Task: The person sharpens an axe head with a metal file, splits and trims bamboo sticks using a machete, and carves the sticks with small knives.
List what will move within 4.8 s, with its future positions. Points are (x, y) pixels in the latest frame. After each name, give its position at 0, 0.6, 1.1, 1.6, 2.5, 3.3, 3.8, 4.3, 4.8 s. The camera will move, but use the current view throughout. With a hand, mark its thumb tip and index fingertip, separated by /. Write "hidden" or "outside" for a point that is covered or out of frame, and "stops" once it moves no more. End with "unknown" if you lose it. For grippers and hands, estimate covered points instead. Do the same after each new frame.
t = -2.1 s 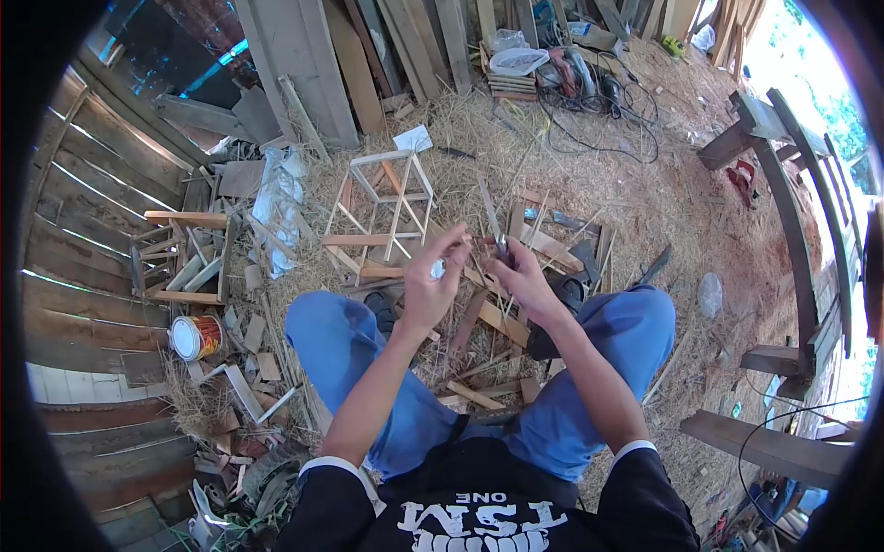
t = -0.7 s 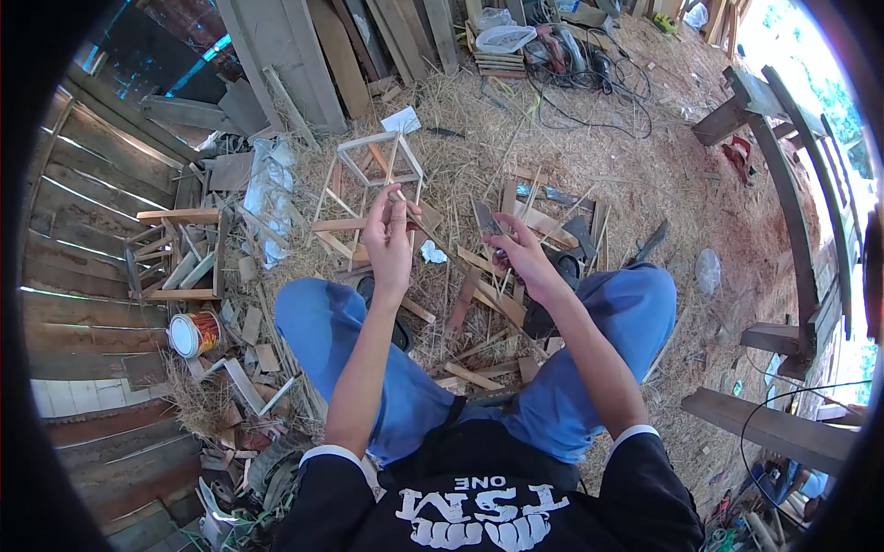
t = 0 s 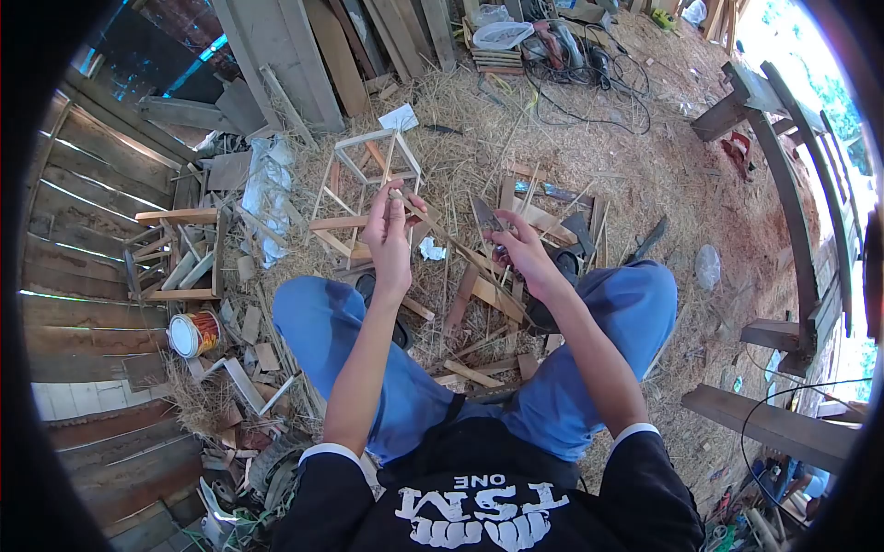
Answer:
long thin bamboo stick: (452, 244) (443, 248) (444, 253) (473, 217) (481, 237) (497, 250) (510, 257) (512, 254) (524, 232)
small silver-bladed knife: (488, 221) (491, 220) (477, 218) (470, 214) (483, 210) (475, 230) (482, 220) (489, 212) (507, 191)
left hand: (397, 198)/(405, 182) (394, 196)/(398, 181) (394, 195)/(382, 186) (408, 194)/(412, 184) (484, 240)/(485, 244) (477, 239)/(471, 226) (514, 297)/(524, 276) (503, 270)/(507, 257) (522, 297)/(520, 302)
right hand: (495, 235)/(493, 215) (497, 234)/(498, 214) (484, 248)/(475, 246) (475, 239)/(474, 239) (497, 226)/(490, 241) (494, 238)/(487, 257) (503, 228)/(498, 251) (506, 220)/(503, 240) (522, 212)/(516, 227)

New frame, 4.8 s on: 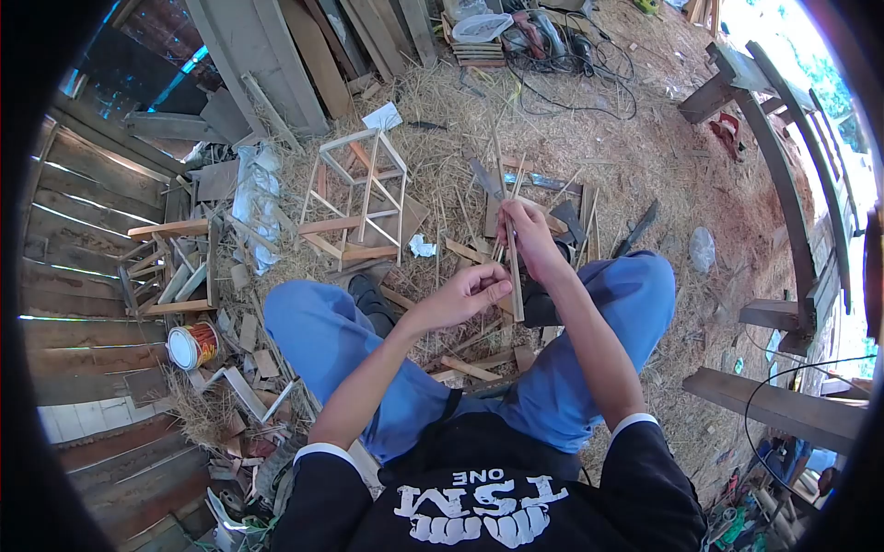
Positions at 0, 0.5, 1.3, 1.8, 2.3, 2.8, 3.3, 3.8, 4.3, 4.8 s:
long thin bamboo stick: (508, 224) (531, 210) (545, 208) (497, 181) (433, 195) (404, 197) (442, 175) (530, 173) (553, 190) (528, 174)
small silver-bladed knife: (489, 184) (520, 165) (554, 164) (465, 198) (437, 200) (494, 246) hidden hidden hidden hidden
dark machete with black handle: (637, 230) (637, 230) (637, 230) (637, 230) (637, 230) (637, 230) (637, 230) (637, 230) (644, 227) (625, 213)
left hand: (509, 289)/(507, 294) (514, 293)/(509, 292) (502, 278)/(496, 275) (467, 243)/(467, 231) (456, 224)/(458, 221) (437, 227)/(434, 222) (496, 227)/(489, 230) (571, 196)/(567, 198) (598, 210)/(593, 211) (555, 209)/(551, 204)
right hand: (505, 203)/(500, 219) (534, 195)/(526, 212) (549, 190)/(539, 207) (493, 216)/(497, 245) (466, 243)/(468, 247) (493, 247)/(495, 237) (546, 244)/(547, 234) (611, 237)/(617, 236) (612, 250)/(628, 250) (594, 234)/(594, 240)

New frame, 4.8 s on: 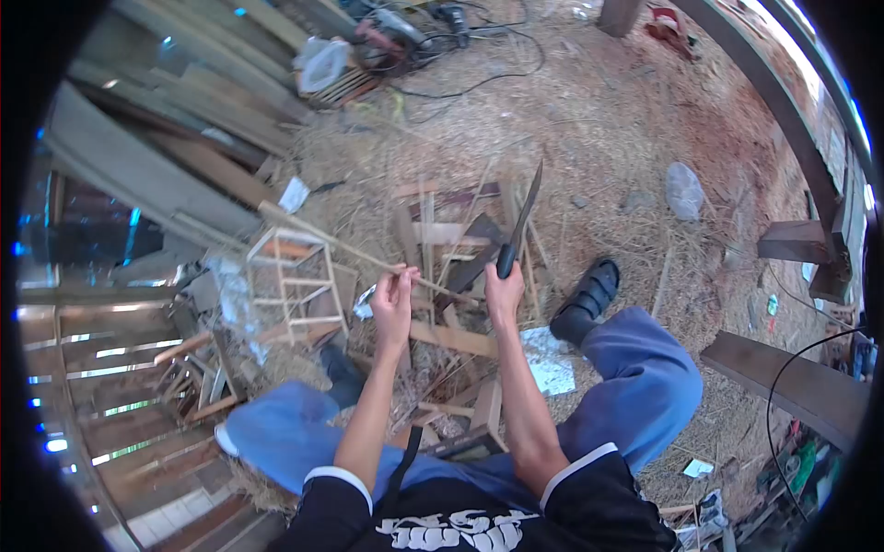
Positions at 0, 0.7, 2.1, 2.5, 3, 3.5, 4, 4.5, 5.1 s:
long thin bamboo stick: (359, 253) (323, 353) (313, 351) (316, 348) (315, 353) (314, 355) (316, 348) (310, 358) (312, 358)
dark machete with black handle: (522, 221) (387, 302) (376, 362) (333, 343) (376, 350) (368, 353) (369, 350) (384, 360) (397, 353)
left hand: (405, 275)/(405, 267) (337, 349)/(343, 342) (318, 349)/(321, 344) (319, 349)/(325, 343) (318, 352)/(323, 344) (314, 352)/(321, 346) (319, 347)/(325, 342) (312, 355)/(319, 349) (314, 355)/(321, 349)
right hand: (491, 262)/(499, 265) (414, 341)/(423, 333) (388, 374)/(399, 364) (373, 373)/(385, 366) (398, 364)/(409, 354) (396, 370)/(406, 361) (394, 367)/(406, 356) (404, 369)/(417, 365) (426, 378)/(435, 364)

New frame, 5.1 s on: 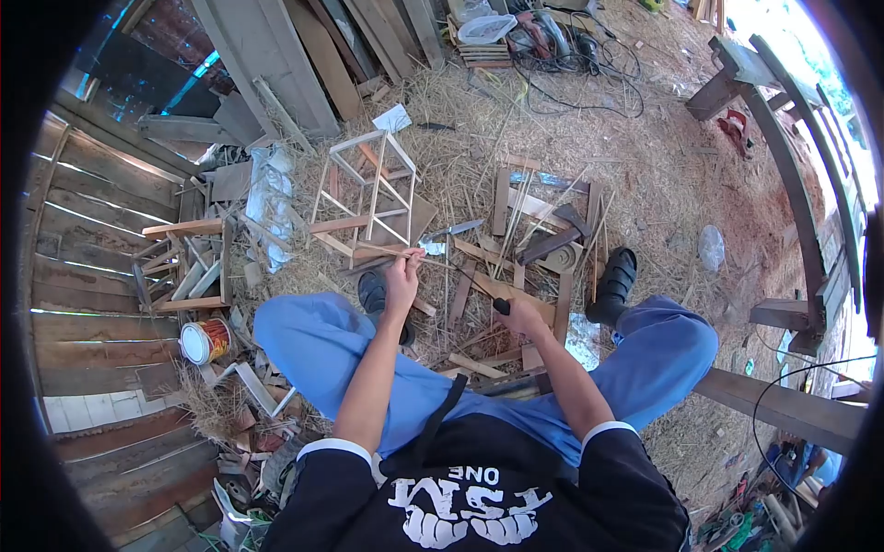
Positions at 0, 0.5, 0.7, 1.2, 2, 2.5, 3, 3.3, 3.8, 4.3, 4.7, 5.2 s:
dark machete with black handle: (479, 287) (490, 286) (496, 277) (471, 287) (468, 283) (466, 268) (465, 254) (467, 287) (475, 294) (468, 289) (461, 285) (456, 285)
left hand: (414, 254)/(419, 251) (430, 254)/(431, 253) (418, 249)/(422, 249) (408, 253)/(413, 252) (407, 248)/(411, 248) (411, 249)/(414, 251) (407, 250)/(412, 253) (401, 252)/(406, 253) stops
right hand: (497, 320)/(506, 310) (510, 318)/(517, 308) (507, 305)/(516, 300) (486, 295)/(493, 306) (485, 300)/(495, 315) (479, 292)/(481, 292) (488, 289)/(489, 294) (483, 302)/(494, 315) (488, 310)/(496, 314) (485, 303)/(485, 308) (480, 302)/(493, 315) (475, 306)/(488, 311)

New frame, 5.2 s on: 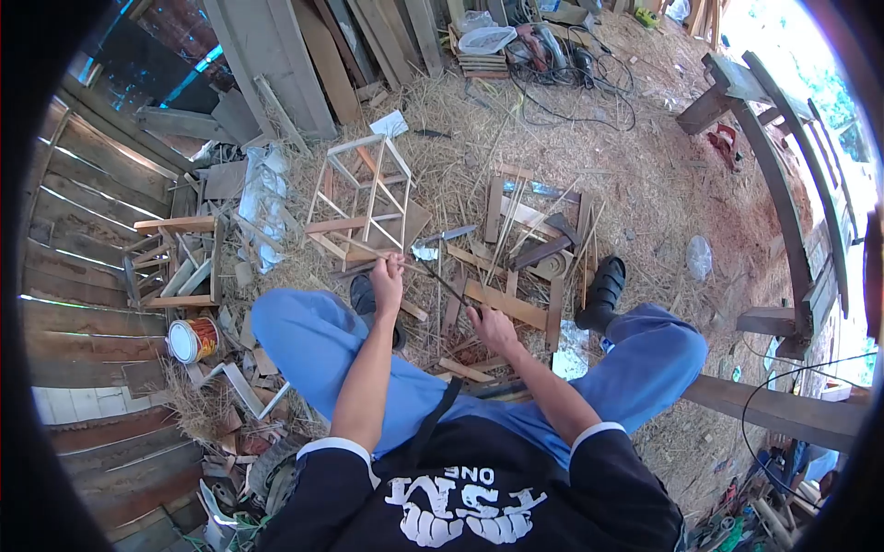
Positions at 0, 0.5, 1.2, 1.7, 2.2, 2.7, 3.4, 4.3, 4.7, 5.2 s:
long thin bamboo stick: (391, 261) (397, 255) (395, 255) (392, 257) (396, 253) (393, 256) (394, 260) (411, 254) stops
dark machete with black handle: (450, 288) (457, 291) (453, 287) (469, 299) (460, 284) (449, 254) (458, 262) (470, 256) (474, 267) (473, 286)
left hand: (392, 253)/(397, 254) (399, 251)/(404, 253) (396, 249)/(401, 251) (394, 253)/(399, 253) (400, 249)/(404, 250) (396, 251)/(399, 252) (397, 255)/(400, 258) (417, 249)/(422, 252) (416, 253)/(420, 256) (420, 258)/(423, 258)
right hand: (469, 309)/(481, 315) (471, 303)/(482, 307) (474, 306)/(485, 311) (480, 315)/(490, 318) (480, 302)/(487, 308) (476, 289)/(481, 291) (484, 292)/(488, 300) (496, 283)/(499, 291) (493, 288)/(501, 297) (485, 303)/(495, 307)

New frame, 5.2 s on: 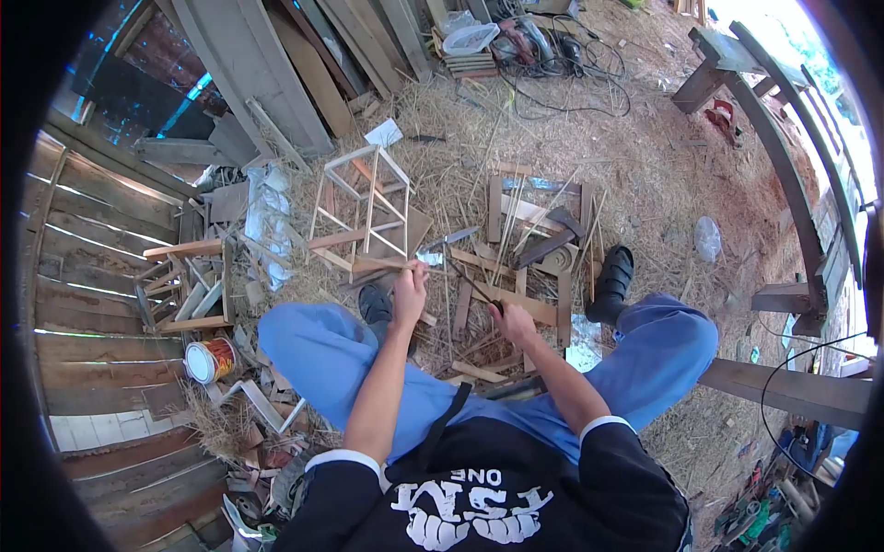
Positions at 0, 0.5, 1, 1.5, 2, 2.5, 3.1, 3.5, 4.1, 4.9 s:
dark machete with black handle: (477, 288) (471, 244) (478, 268) (469, 292) (482, 304) (480, 260) (483, 300) (476, 290) (484, 299) (478, 302)
right hand: (490, 304)/(501, 307) (489, 281)/(496, 276) (494, 289)/(502, 291) (489, 313)/(500, 312) (498, 318)/(510, 320) (498, 284)/(506, 287) (494, 309)/(501, 309) (493, 301)/(499, 305) (499, 309)/(509, 313) (495, 313)/(503, 316)

